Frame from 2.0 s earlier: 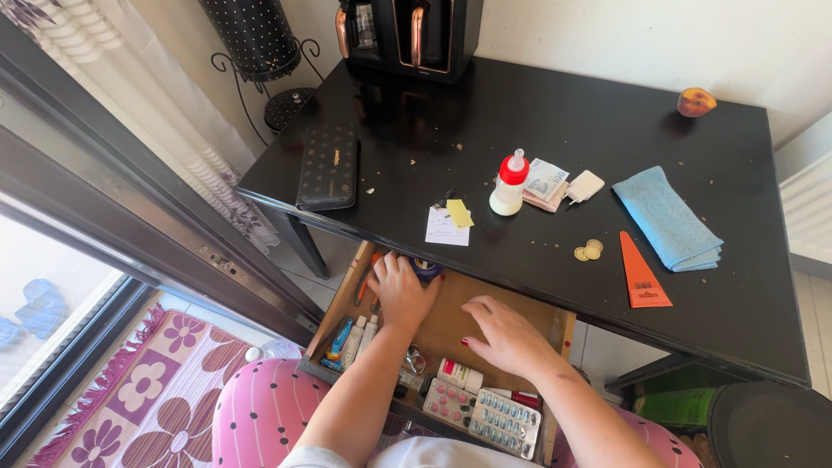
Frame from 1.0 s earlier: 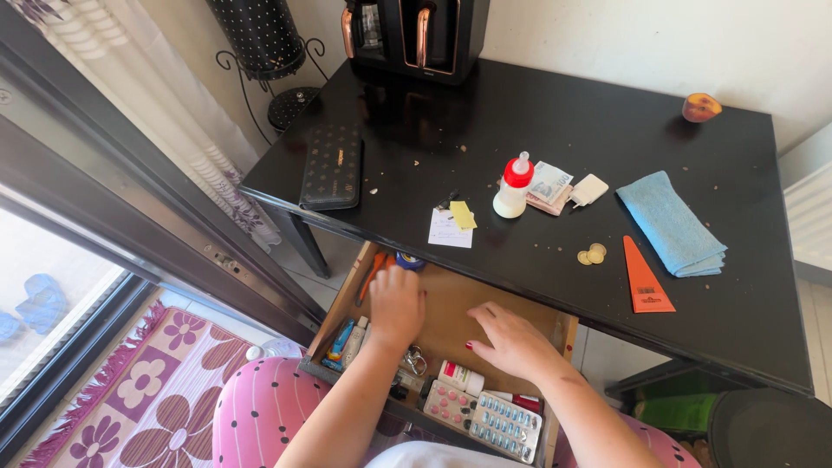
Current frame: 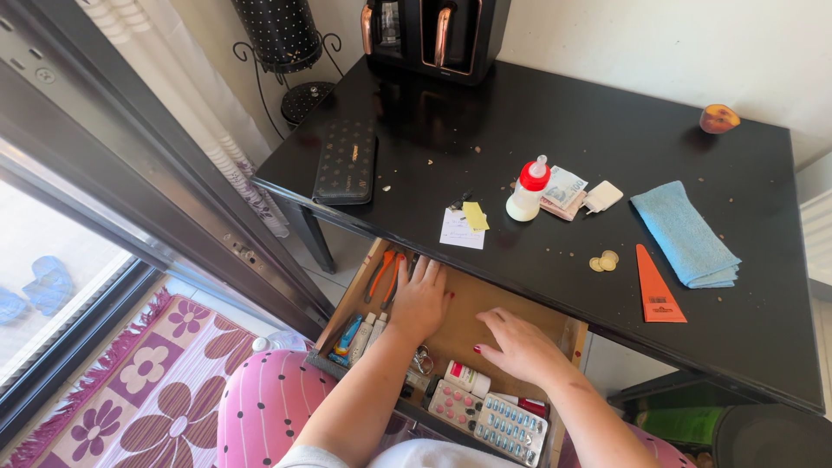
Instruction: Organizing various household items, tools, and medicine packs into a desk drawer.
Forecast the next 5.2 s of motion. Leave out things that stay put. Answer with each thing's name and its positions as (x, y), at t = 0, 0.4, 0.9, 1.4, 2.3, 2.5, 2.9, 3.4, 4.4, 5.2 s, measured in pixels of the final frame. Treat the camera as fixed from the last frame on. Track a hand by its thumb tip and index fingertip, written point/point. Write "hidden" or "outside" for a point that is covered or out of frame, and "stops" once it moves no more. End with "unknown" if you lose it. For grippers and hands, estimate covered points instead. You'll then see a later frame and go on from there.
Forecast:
yellow paper slip: (474, 216) (474, 216) (474, 216) (474, 216) (474, 216) (474, 216) (474, 216) (474, 216) (492, 226) (538, 265)
white handwritten note: (462, 230) (462, 230) (462, 230) (462, 230) (462, 230) (462, 230) (462, 230) (462, 230) (470, 235) (513, 268)
left hand: (449, 294)/(443, 262) (435, 287)/(412, 256) (411, 281)/(411, 269) (410, 271)/(413, 250) (411, 275)/(414, 258) (414, 272)/(417, 250) (412, 270)/(413, 252) (411, 272)/(412, 253) (508, 285)/(495, 245) (518, 311)/(525, 280)
right hand: (481, 348)/(482, 317) (479, 349)/(481, 318) (480, 349)/(481, 318) (481, 349)/(482, 318) (482, 348)/(482, 317) (481, 347)/(482, 316) (481, 347)/(482, 316) (481, 346)/(482, 317) (487, 341)/(489, 312) (531, 294)/(537, 266)

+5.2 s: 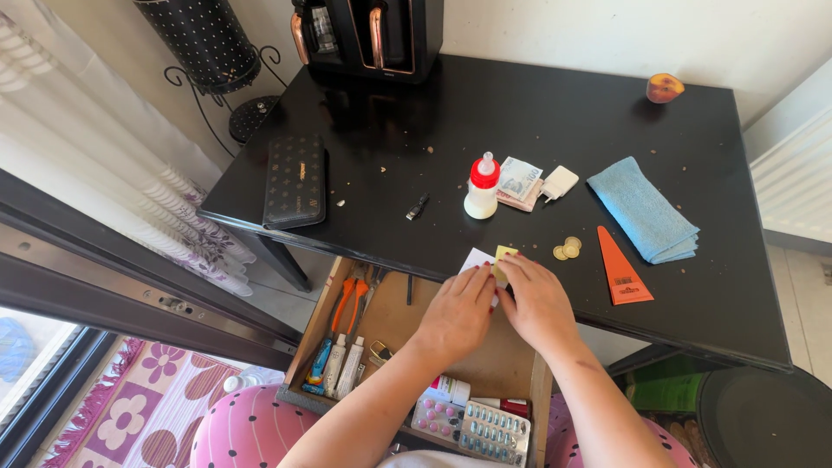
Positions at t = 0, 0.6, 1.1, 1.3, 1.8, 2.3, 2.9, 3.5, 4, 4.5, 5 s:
yellow paper slip: (504, 260) (511, 259) (502, 269) (507, 267) (456, 306) (421, 366) (442, 373) (442, 391) (442, 387) (439, 375) (440, 373)
white handwritten note: (478, 266) (471, 260) (462, 253) (455, 253) stops
left hand: (489, 310)/(492, 278) (473, 297)/(472, 258) (466, 293)/(468, 248) (465, 298)/(453, 242) (424, 315)/(437, 309) (398, 368)/(408, 362) (420, 385)/(423, 385) (419, 384)/(422, 379) (425, 395)/(420, 356) (416, 374)/(414, 382) (417, 376)/(416, 381)
right hand: (500, 291)/(502, 262) (510, 277)/(510, 270) (502, 294)/(503, 288) (508, 287)/(511, 284) (483, 303)/(479, 300) (436, 359)/(429, 354) (455, 391)/(454, 394) (430, 416)/(424, 407) (449, 375)/(446, 382) (451, 373)/(445, 376) (452, 368)/(449, 376)

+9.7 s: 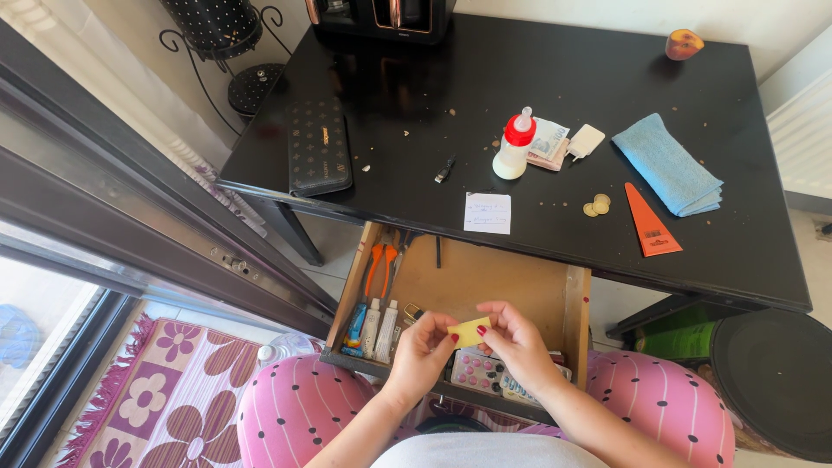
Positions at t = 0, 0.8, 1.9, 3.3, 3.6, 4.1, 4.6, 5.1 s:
black patterned zip wallet: (318, 147) (318, 147) (318, 147) (318, 147) (318, 147) (315, 140) (329, 154) (407, 240)
yellow paper slip: (469, 331) (467, 331) (469, 332) (495, 231) (498, 216) (493, 209) (498, 219) (498, 219)
left hand: (456, 337)/(457, 328) (448, 329)/(448, 328) (450, 330)/(447, 332) (437, 265)/(428, 251) (402, 216)/(387, 201) (347, 162)/(299, 145) (358, 188)/(304, 164) (387, 283)/(385, 248)
right hand: (483, 329)/(477, 318) (481, 329)/(484, 330) (485, 328)/(486, 329) (509, 235)/(509, 225) (512, 221)/(514, 206) (492, 234)/(497, 206) (482, 245)/(483, 215) (480, 246)/(488, 210)

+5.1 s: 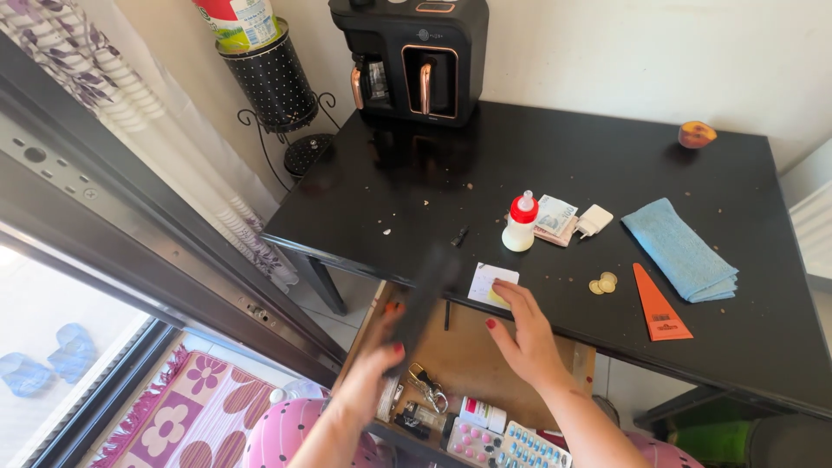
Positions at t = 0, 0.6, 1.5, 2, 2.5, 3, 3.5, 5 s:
black patterned zip wallet: (419, 309) (452, 400) (447, 395) (433, 375) (412, 356) (434, 367) (416, 353) (434, 384)
yellow paper slip: (497, 296) (497, 296) (497, 296) (497, 296) (497, 296) (497, 296) (497, 296) (496, 367)
white handwritten note: (491, 285) (491, 285) (491, 285) (491, 285) (491, 285) (491, 285) (491, 285) (471, 369)
left hand: (396, 350)/(400, 314) (408, 443)/(445, 392) (449, 426)/(430, 365) (436, 385)/(432, 353) (417, 355)/(408, 330) (425, 380)/(433, 348) (384, 372)/(391, 326) (414, 380)/(425, 354)
right hand: (489, 322)/(497, 286) (510, 324)/(515, 345) (479, 389)/(493, 385) outside/(454, 461) (452, 457)/(447, 448) (444, 458)/(436, 418) (464, 434)/(452, 402) (491, 364)/(485, 365)

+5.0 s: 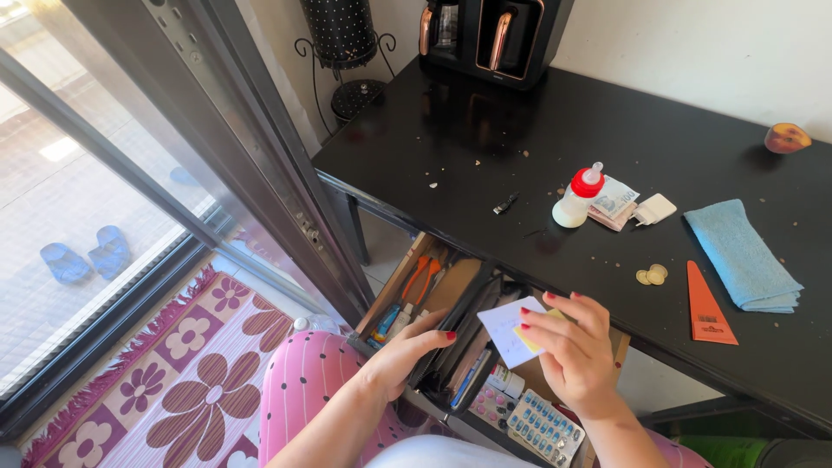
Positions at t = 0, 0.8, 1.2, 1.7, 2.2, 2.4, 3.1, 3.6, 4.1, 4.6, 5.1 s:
black patterned zip wallet: (465, 341) (479, 355) (477, 352) (477, 341) (469, 307) (471, 301) (454, 294) (441, 297) (441, 297) (457, 299) (465, 316)
yellow paper slip: (536, 331) (503, 343) hidden hidden hidden hidden hidden hidden hidden hidden hidden
white handwritten note: (511, 329) (486, 363) hidden hidden hidden hidden hidden hidden hidden hidden hidden
left hand: (445, 334)/(454, 314) (463, 344)/(474, 327) (459, 343)/(470, 326) (452, 334)/(463, 316) (446, 331)/(442, 287) (451, 335)/(436, 279) (452, 341)/(426, 276) (461, 331)/(412, 276) (453, 319)/(417, 281) (480, 350)/(428, 280) (477, 358)/(440, 288)
right hand: (530, 328)/(528, 327) (504, 359)/(493, 349) (512, 349)/(505, 339) (513, 353)/(510, 335) (488, 394)/(485, 366) (465, 400)/(461, 378) (472, 367)/(464, 377) (480, 369)/(477, 392) (488, 368)/(485, 394) (498, 359)/(482, 383) (482, 384)/(496, 370)

